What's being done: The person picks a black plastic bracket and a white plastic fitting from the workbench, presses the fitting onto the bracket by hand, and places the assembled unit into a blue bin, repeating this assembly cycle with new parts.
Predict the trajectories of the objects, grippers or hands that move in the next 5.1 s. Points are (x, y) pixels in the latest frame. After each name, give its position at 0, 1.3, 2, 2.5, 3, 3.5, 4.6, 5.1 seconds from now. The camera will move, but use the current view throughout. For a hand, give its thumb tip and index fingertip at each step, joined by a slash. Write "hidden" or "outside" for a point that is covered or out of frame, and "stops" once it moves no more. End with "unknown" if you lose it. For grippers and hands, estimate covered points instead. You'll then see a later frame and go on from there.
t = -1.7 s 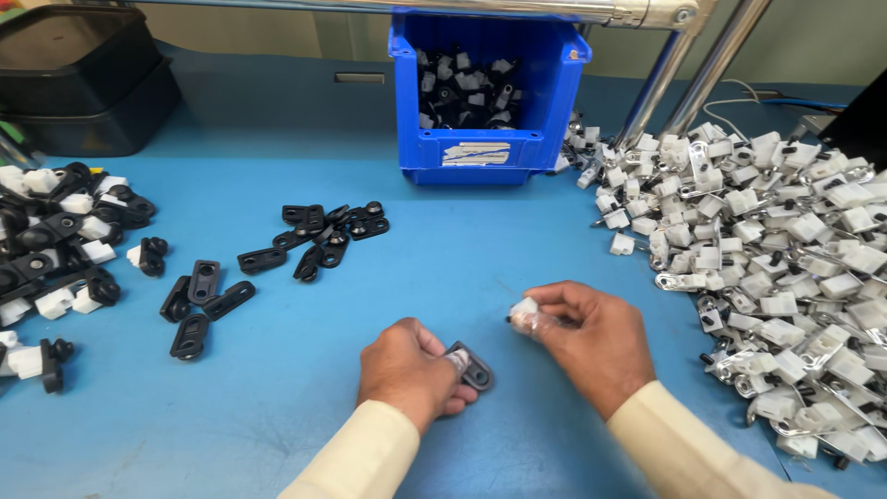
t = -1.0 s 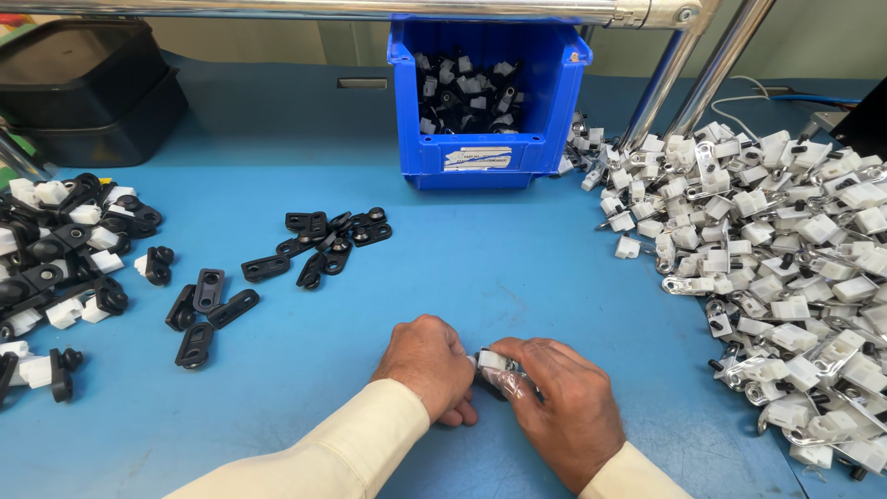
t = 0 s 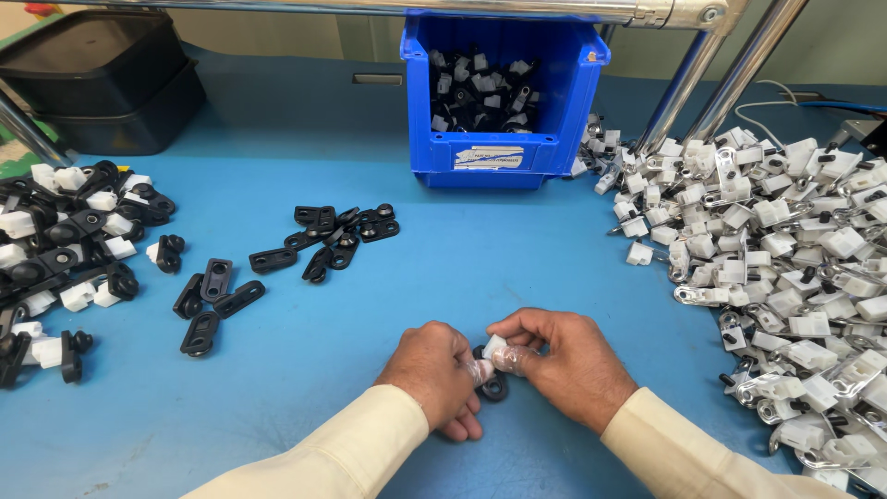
black plastic bracket: (491, 377) (484, 362) (470, 362) (458, 371) (481, 395) (462, 374) (460, 367) (485, 347)
white fitting with metal tab: (495, 349) (502, 348) (489, 360) (474, 369) (472, 387) (466, 377) (466, 369) (482, 347)
left hand: (488, 365)/(474, 387) (477, 378)/(486, 318) (481, 382)/(478, 333) (480, 399)/(471, 341) (486, 409)/(484, 356) (478, 388)/(467, 354) (480, 378)/(468, 359) (475, 354)/(484, 356)
right hand: (500, 360)/(492, 336) (505, 343)/(506, 345) (493, 372)/(494, 339) (478, 359)/(472, 359) (487, 378)/(490, 388) (491, 382)/(486, 371) (490, 358)/(489, 369) (503, 334)/(496, 350)

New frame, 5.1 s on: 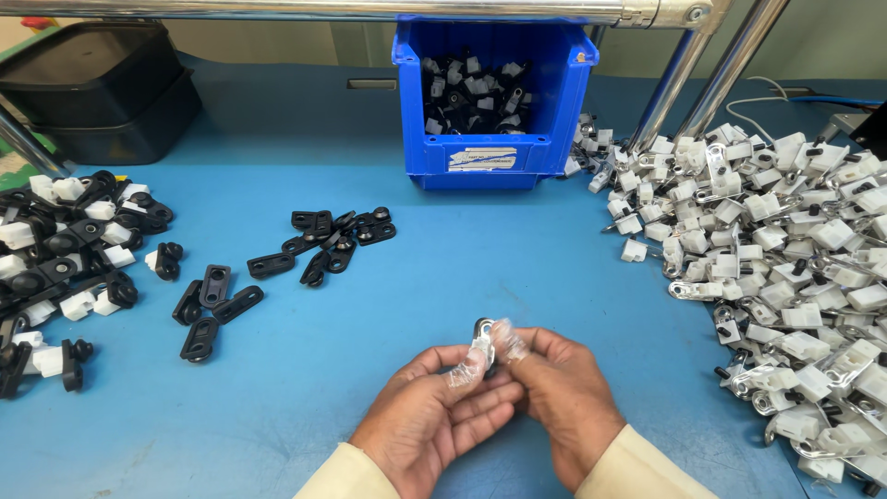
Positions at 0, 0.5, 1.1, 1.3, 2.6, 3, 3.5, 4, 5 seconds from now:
black plastic bracket: (484, 347) (488, 351) (490, 368) (492, 368) (480, 356) (518, 180) hidden hidden hidden
white fitting with metal tab: (481, 347) (486, 354) (491, 372) (490, 374) (475, 359) (504, 181) hidden hidden hidden
white fitting with metal tab: (633, 251) (633, 251) (633, 251) (633, 251) (633, 251) (633, 251) (633, 251) (633, 251) (596, 304)
left hand: (474, 354)/(483, 356) (485, 359)/(484, 365) (493, 379)/(486, 374) (496, 371)/(488, 376) (475, 355)/(482, 378) (439, 397)/(442, 401) (374, 255)/(363, 198) (483, 336)/(474, 259) (419, 309)/(414, 286)
right hand: (502, 333)/(495, 349) (518, 324)/(500, 353) (498, 335)/(495, 353) (515, 310)/(507, 343) (514, 395)/(505, 355) (547, 208)/(548, 181) (536, 373)/(525, 345) (546, 374)/(536, 346) (596, 327)/(591, 292)

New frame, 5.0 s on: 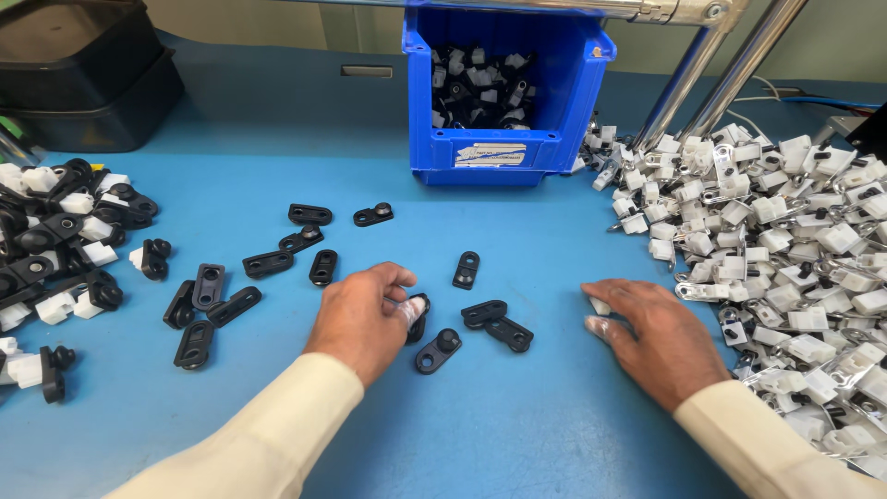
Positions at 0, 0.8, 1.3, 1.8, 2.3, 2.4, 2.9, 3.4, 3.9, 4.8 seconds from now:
black plastic bracket: (416, 317) (508, 375) (535, 400) (533, 405) (536, 405) (538, 405) (534, 401) (531, 397) (527, 392) (517, 399)
white fitting with metal tab: (599, 304) (596, 320) (548, 374) (546, 385) (540, 385) (545, 384) (543, 380) (537, 372) (535, 368) (531, 377)
left hand: (418, 306)/(412, 282) (500, 365)/(485, 356) (526, 386)/(498, 387) (508, 376)/(509, 394) (521, 367)/(511, 383) (523, 376)/(507, 389) (519, 387)/(507, 403) (531, 396)/(509, 414) (542, 399)/(507, 411) (511, 391)/(494, 409)
right hand: (594, 325)/(589, 290) (586, 325)/(598, 305) (547, 390)/(550, 350) (552, 401)/(545, 368) (535, 394)/(526, 367) (538, 392)/(530, 364) (537, 385)/(530, 362) (537, 377)/(524, 354) (536, 375)/(523, 355) (527, 380)/(514, 350)

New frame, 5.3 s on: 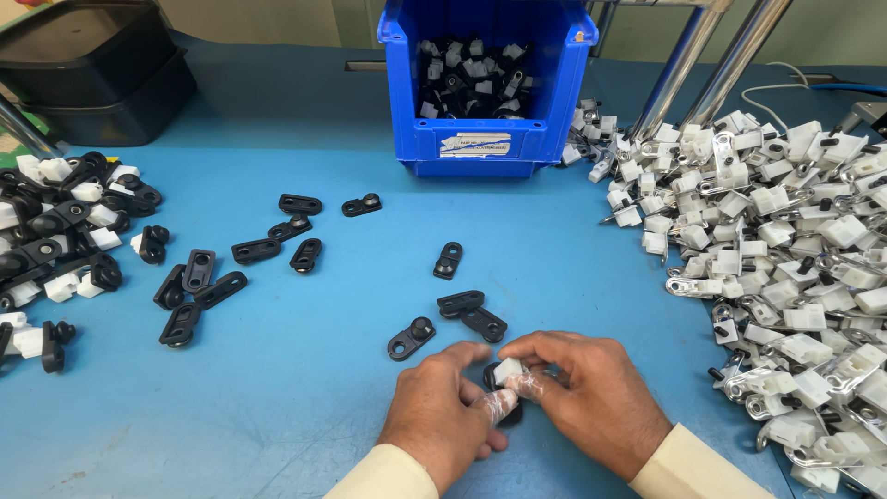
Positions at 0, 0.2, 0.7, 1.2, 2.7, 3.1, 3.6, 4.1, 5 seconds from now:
black plastic bracket: (503, 395) (506, 394) (506, 393) (507, 386) (476, 370) (478, 373) (468, 376) (484, 384) (476, 362)
white fitting with metal tab: (507, 373) (506, 374) (507, 372) (508, 368) (491, 371) (492, 370) (467, 374) (482, 382) (479, 365)
left hand: (505, 400)/(491, 357) (514, 392)/(498, 369) (500, 384)/(489, 363) (513, 382)/(500, 360) (490, 408)/(485, 347) (488, 410)/(494, 348) (483, 388)/(471, 347) (497, 401)/(487, 372) (498, 377)/(485, 349)
right hand: (516, 378)/(505, 348) (518, 380)/(498, 348) (517, 379)/(502, 347) (520, 376)/(505, 341) (489, 386)/(490, 333) (486, 366)/(502, 328) (497, 349)/(491, 376) (501, 363)/(497, 375) (509, 369)/(500, 383)

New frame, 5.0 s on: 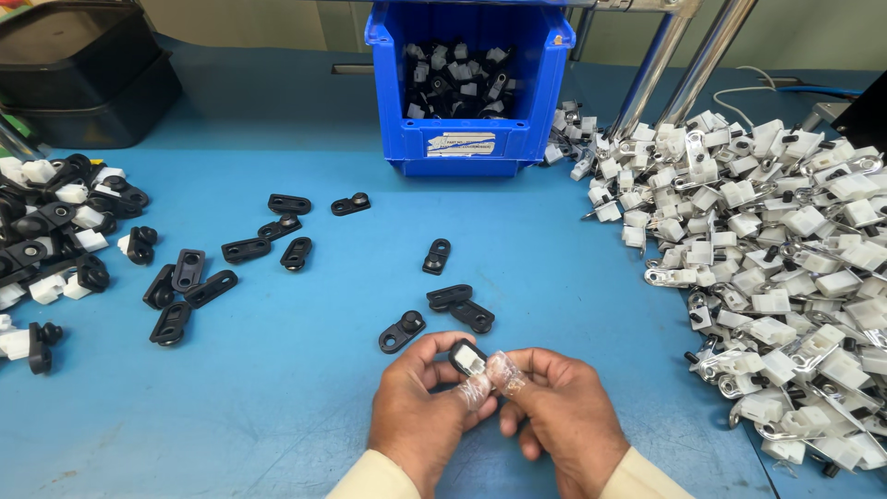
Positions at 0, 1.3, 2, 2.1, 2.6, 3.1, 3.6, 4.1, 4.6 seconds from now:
black plastic bracket: (466, 358) (483, 350) (493, 371) (493, 369) (484, 360) (477, 356) (502, 357) (501, 231) hidden
white fitting with metal tab: (468, 360) (479, 347) (494, 377) (494, 374) (488, 366) (475, 358) (496, 365) (484, 231) hidden
left hand: (487, 371)/(474, 345) (475, 339)/(485, 354) (497, 371)/(485, 374) (500, 368)/(487, 373) (496, 353)/(480, 375) (479, 345)/(478, 364) (508, 382)/(483, 349) (421, 364)/(414, 366) (436, 358)/(422, 323)
right hand: (497, 364)/(489, 378) (497, 351)/(489, 363) (508, 349)/(502, 361) (513, 342)/(505, 360) (503, 352)/(497, 362) (506, 409)/(485, 350) (518, 358)/(502, 342) (518, 241)/(499, 213) (634, 242)/(654, 202)

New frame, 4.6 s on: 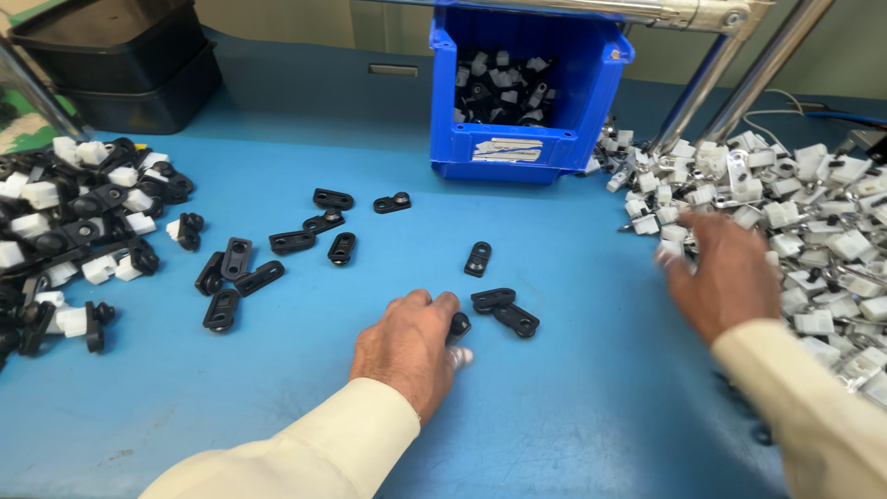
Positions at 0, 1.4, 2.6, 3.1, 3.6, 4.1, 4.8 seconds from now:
black plastic bracket: (456, 326) (425, 340) (453, 367) (455, 371) (499, 385) (497, 392) (492, 390)
white fitting with metal tab: hidden (680, 447) (652, 426) (601, 417) (512, 363) (501, 374) (489, 370)
left hand: (462, 360)/(447, 324) (398, 354)/(416, 316) (437, 363)/(441, 344) (445, 365)/(435, 359) (482, 378)/(472, 368) (480, 381)/(469, 394) (465, 360)/(463, 372)
right hand: (660, 256)/(681, 218) (640, 262)/(649, 241) (650, 440)/(658, 408) (590, 431)/(608, 396) (513, 376)/(516, 346) (512, 391)/(511, 355) (493, 381)/(488, 352)

